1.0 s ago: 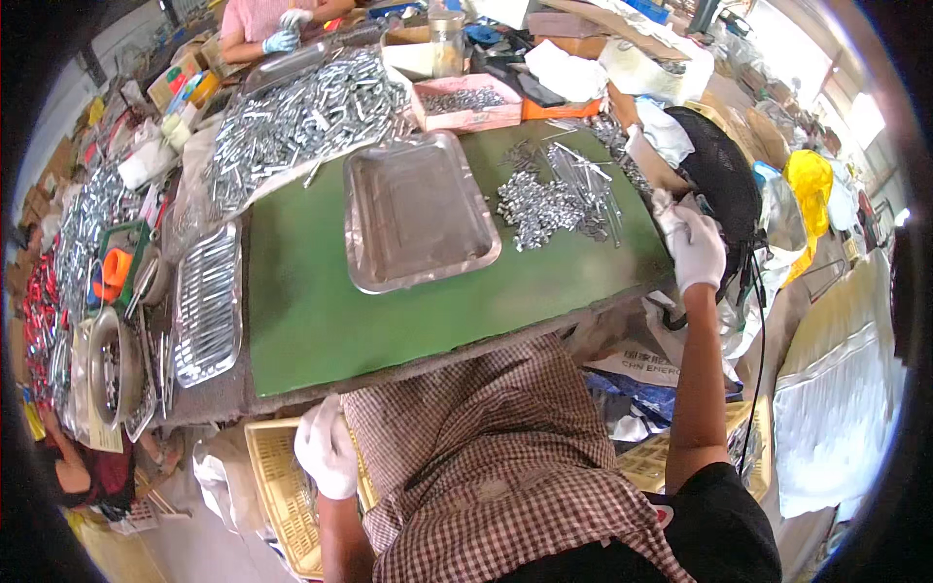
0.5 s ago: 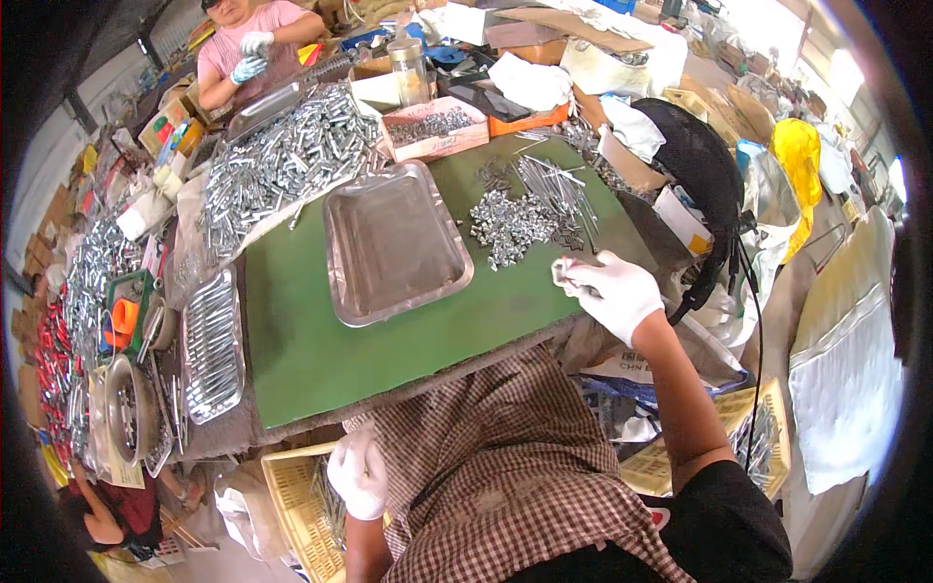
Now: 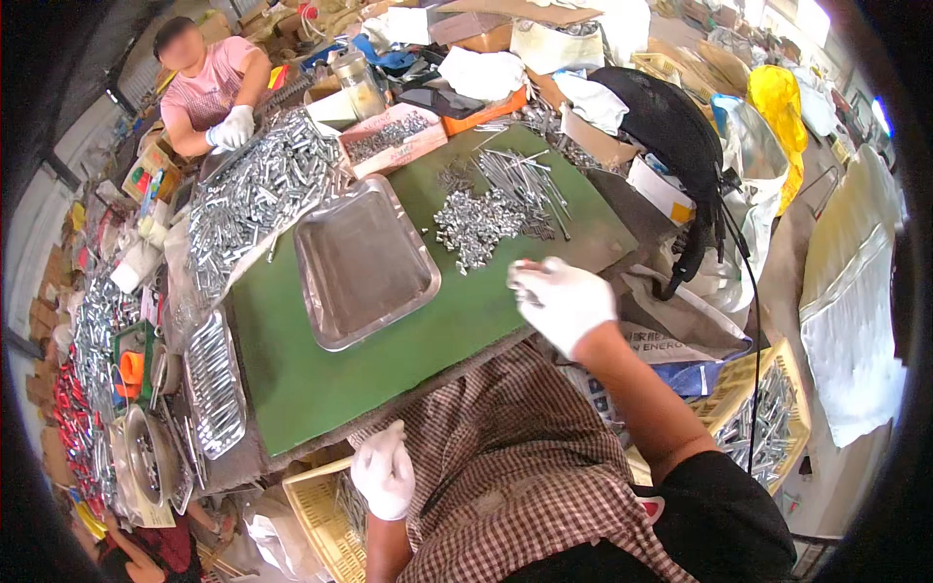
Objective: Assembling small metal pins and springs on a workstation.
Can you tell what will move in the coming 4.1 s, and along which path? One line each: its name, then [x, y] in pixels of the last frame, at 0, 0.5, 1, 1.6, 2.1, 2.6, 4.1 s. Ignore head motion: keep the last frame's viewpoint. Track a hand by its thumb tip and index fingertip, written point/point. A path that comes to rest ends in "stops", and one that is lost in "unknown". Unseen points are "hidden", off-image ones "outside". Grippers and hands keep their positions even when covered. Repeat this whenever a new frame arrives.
empty steel tray: [364, 262] [364, 262] [364, 265] [220, 579] [171, 568] [179, 237] [153, 270]
small whitish rag: [523, 280] [620, 184] [627, 200] stops
left hand: [394, 441]/[397, 429] [391, 392]/[388, 370] [382, 347]/[383, 335] outside/[278, 581] [236, 582]/outside [191, 277]/[191, 273] [198, 405]/[205, 405]
right hand: [526, 297]/[525, 286] [620, 192]/[622, 174] [535, 253]/[530, 237] [546, 212]/[543, 199] [531, 237]/[525, 227] [550, 261]/[544, 248] [272, 370]/[285, 371]

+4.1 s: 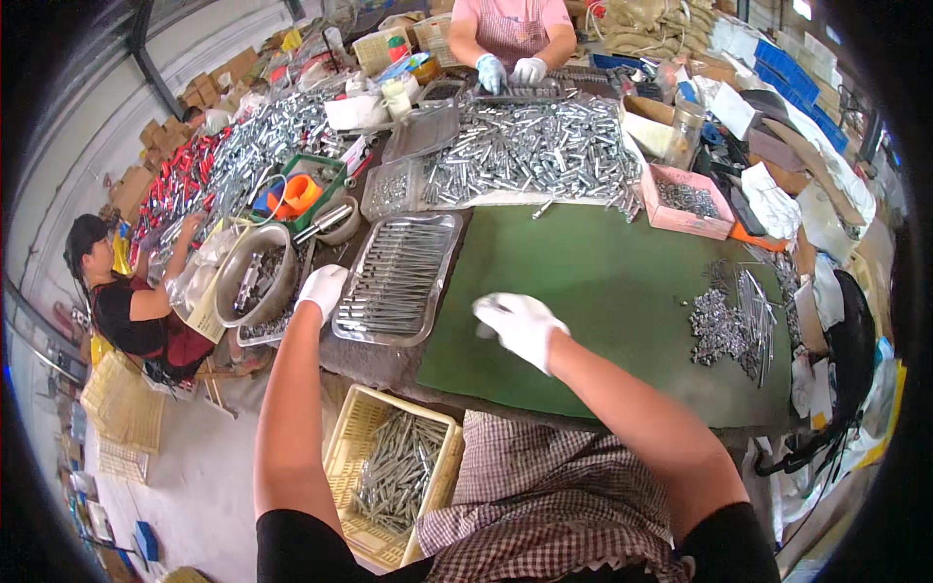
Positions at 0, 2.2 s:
right hand: [479, 311]/[481, 317] [661, 302]/[660, 290]

